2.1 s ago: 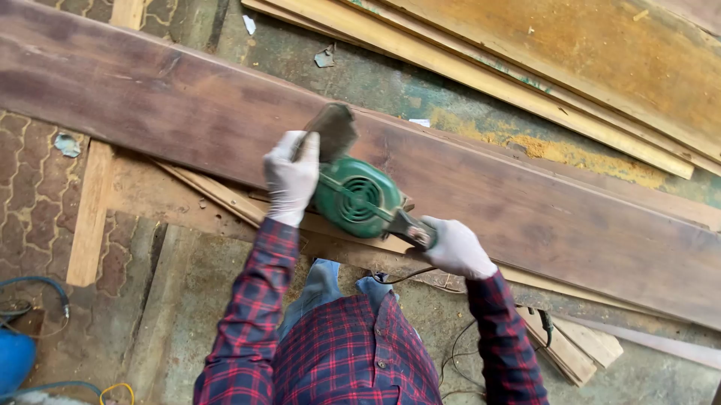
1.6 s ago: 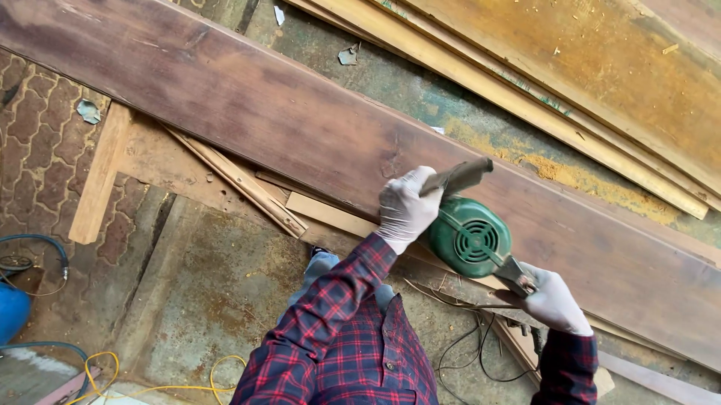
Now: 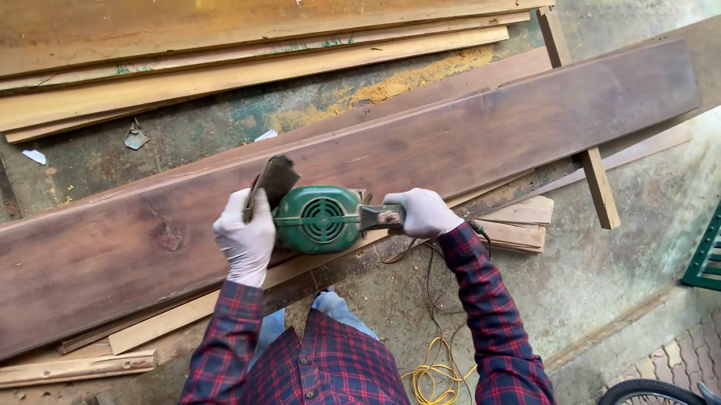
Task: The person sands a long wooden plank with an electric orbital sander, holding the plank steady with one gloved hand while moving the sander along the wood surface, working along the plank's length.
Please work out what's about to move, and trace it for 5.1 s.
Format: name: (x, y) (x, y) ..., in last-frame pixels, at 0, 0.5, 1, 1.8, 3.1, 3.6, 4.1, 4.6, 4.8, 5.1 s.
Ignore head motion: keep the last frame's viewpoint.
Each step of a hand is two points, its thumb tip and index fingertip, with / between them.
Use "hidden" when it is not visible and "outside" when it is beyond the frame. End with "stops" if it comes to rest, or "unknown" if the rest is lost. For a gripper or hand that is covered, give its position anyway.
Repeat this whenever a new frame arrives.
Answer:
green electric orbital sander: (321, 219) (416, 181) (430, 165) (269, 224) (229, 183) (319, 146) (365, 135) (306, 145) (258, 166) (188, 191)
folded grey sandpaper sheet: (274, 181) (378, 138) (389, 126) (201, 192) (148, 148) (259, 104) (314, 95) (242, 109) (187, 130) (100, 157)
left hand: (260, 190)/(256, 192) (364, 152)/(356, 148) (381, 145)/(367, 137) (191, 208)/(178, 203) (132, 161)/(135, 165) (247, 123)/(241, 121) (307, 114)/(294, 115) (233, 123)/(225, 127) (175, 146)/(169, 148) (88, 174)/(87, 176)
right hand: (387, 233)/(385, 210) (478, 190)/(462, 179) (480, 193)/(470, 175) (338, 241)/(330, 212) (309, 202)/(311, 176) (384, 175)/(383, 154) (423, 164)/(412, 142) (376, 169)/(381, 155) (331, 188)/(338, 175) (273, 209)/(281, 192)

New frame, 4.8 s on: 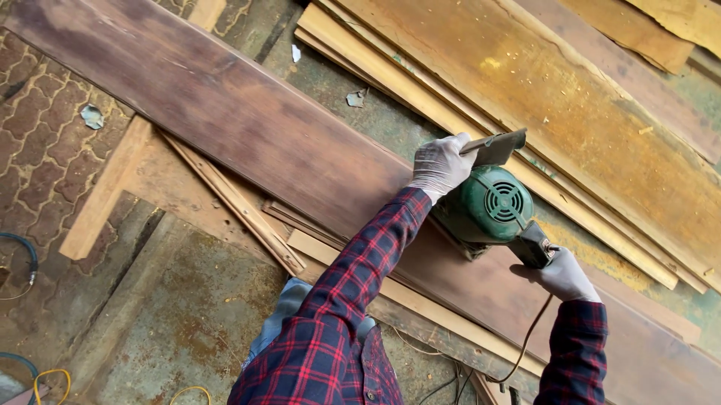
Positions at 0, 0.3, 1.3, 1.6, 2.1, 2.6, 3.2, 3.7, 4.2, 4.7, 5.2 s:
green electric orbital sander: (493, 206) (443, 177) (264, 90) (205, 84) (225, 113) (325, 155) (451, 234) (453, 245) (396, 221) (326, 197) (354, 208)
folded grey sandpaper sheet: (496, 147) (440, 114) (238, 11) (173, 3) (188, 36) (303, 87) (436, 176) (440, 188) (380, 162) (310, 129) (284, 71)
left hand: (476, 148)/(467, 145) (422, 116)/(415, 115) (219, 9)/(220, 19) (148, 4)/(151, 19) (162, 38)/(166, 48) (284, 86)/(280, 94) (419, 183)/(411, 175) (424, 196)/(414, 190) (364, 166)/(358, 164) (295, 128)/(292, 131) (272, 77)/(273, 78)
right hand: (515, 268)/(524, 264) (469, 240)/(481, 235) (315, 161)/(334, 157) (267, 154)/(284, 145) (289, 178)/(305, 164) (366, 219)/(375, 201) (479, 292)/(481, 272) (477, 303)/(480, 280) (424, 280)/(429, 253) (367, 256)/(379, 232) (384, 270)/(401, 252)

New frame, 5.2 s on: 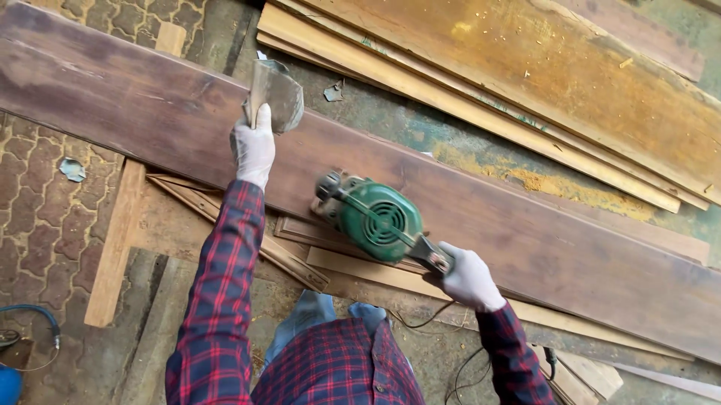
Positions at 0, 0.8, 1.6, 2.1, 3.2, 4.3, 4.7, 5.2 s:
green electric orbital sander: (379, 222) (492, 263) (493, 266) (460, 247) (322, 165) (229, 160) (292, 158) (373, 168)
folded grey sandpaper sheet: (275, 96) (306, 95) (322, 120) (433, 179) (285, 83) (165, 78) (241, 77) (334, 96)
long reddish-brown wooden plank: (355, 169) (413, 206) (356, 235) stops
left hand: (265, 105)/(264, 105) (297, 97)/(290, 99) (322, 137)/(315, 131) (417, 185)/(415, 188) (264, 89)/(261, 93) (143, 87)/(150, 92) (220, 88)/(226, 92) (314, 103)/(317, 111)
right hand: (423, 278)/(434, 256) (516, 327)/(523, 297) (546, 315)/(535, 291) (505, 292)/(505, 267) (382, 220)/(394, 209) (310, 209)/(321, 194) (361, 211)/(375, 201) (424, 222)/(435, 213)

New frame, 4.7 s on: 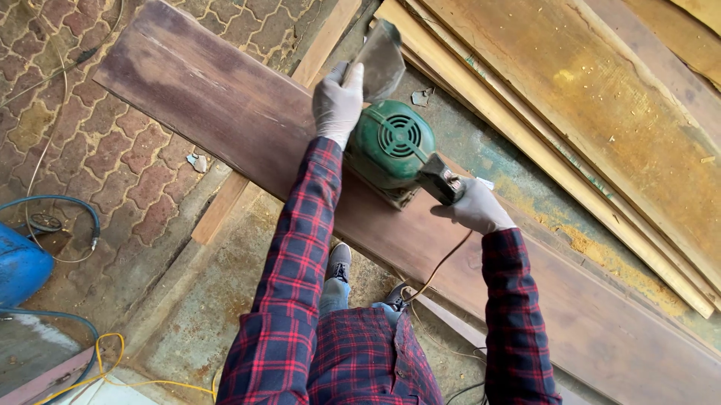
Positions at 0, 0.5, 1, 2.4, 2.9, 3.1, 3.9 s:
green electric orbital sander: (392, 144) (460, 177) (514, 210) (427, 194) (349, 170) (321, 167) (352, 222)
folded grey sandpaper sheet: (379, 61) (452, 101) (510, 137) (412, 122) (323, 92) (289, 90) (320, 149)
left hand: (360, 64)/(359, 70) (433, 101)/(429, 110) (489, 141)/(484, 145) (396, 125)/(389, 129) (306, 98)/(306, 104) (272, 94)/(270, 96) (302, 157)/(305, 165)
right hand: (434, 212)/(449, 208) (487, 243)/(499, 239) (542, 273)/(550, 265) (467, 253)/(474, 238) (399, 232)/(405, 210) (376, 225)/(384, 203) (404, 276)/(408, 248)

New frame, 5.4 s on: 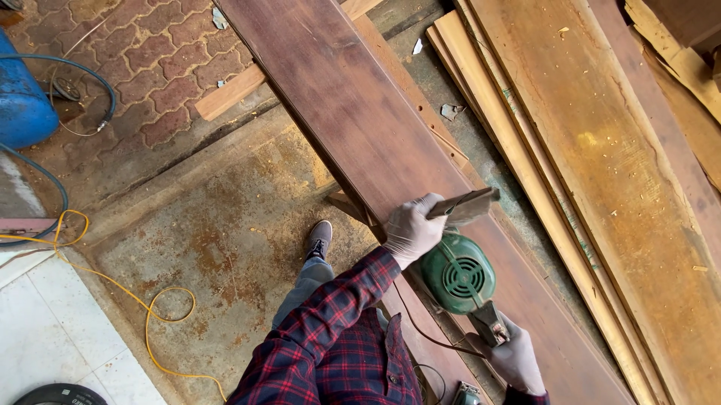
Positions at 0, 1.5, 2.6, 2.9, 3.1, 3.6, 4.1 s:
green electric orbital sander: (458, 275) (361, 202) outside outside outside outside (505, 380)
folded grey sandpaper sheet: (464, 206) (357, 119) (579, 367) outside outside (587, 402) (520, 330)
left hand: (446, 207)/(441, 207) (346, 120)/(342, 121) (551, 363)/(552, 357) outside/(580, 400) outside (560, 404)/(561, 386) (500, 327)/(498, 318)
right hand: (468, 337)/(478, 310) (407, 275)/(411, 260) outside outside outside outside outside

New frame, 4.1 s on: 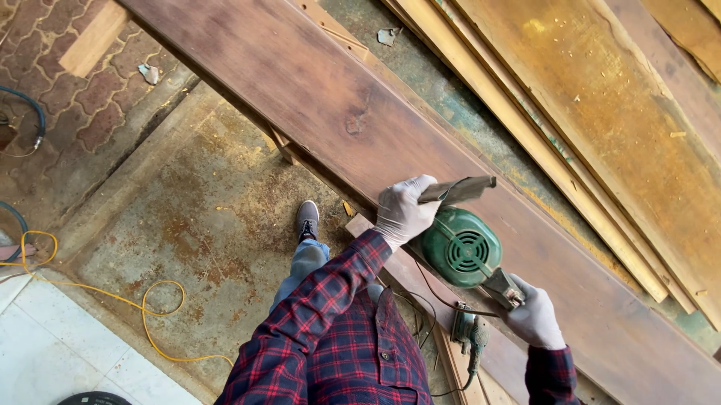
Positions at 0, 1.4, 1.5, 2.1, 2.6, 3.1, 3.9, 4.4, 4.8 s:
green electric orbital sander: (461, 247) (336, 150) (352, 161) (485, 221) (523, 226) (466, 168) (370, 72) (380, 93) (429, 138)
folded grey sandpaper sheet: (457, 190) (325, 76) (343, 87) (497, 154) (556, 167) (496, 104) (404, 3) (417, 29) (475, 81)
left hand: (440, 193)/(435, 185) (309, 74)/(306, 83) (326, 86)/(322, 95) (480, 155)/(470, 154) (540, 160)/(527, 158) (483, 99)/(472, 99) (394, 1)/outside (413, 26)/(412, 16) (470, 77)/(466, 67)
right hand: (489, 300)/(495, 278) (373, 214)/(389, 200) (397, 221)/(406, 208) (493, 284)/(503, 265) (518, 291)/(529, 291) (461, 238)/(473, 239) (361, 151)/(380, 139) (363, 172)/(384, 171) (403, 213)/(422, 209)

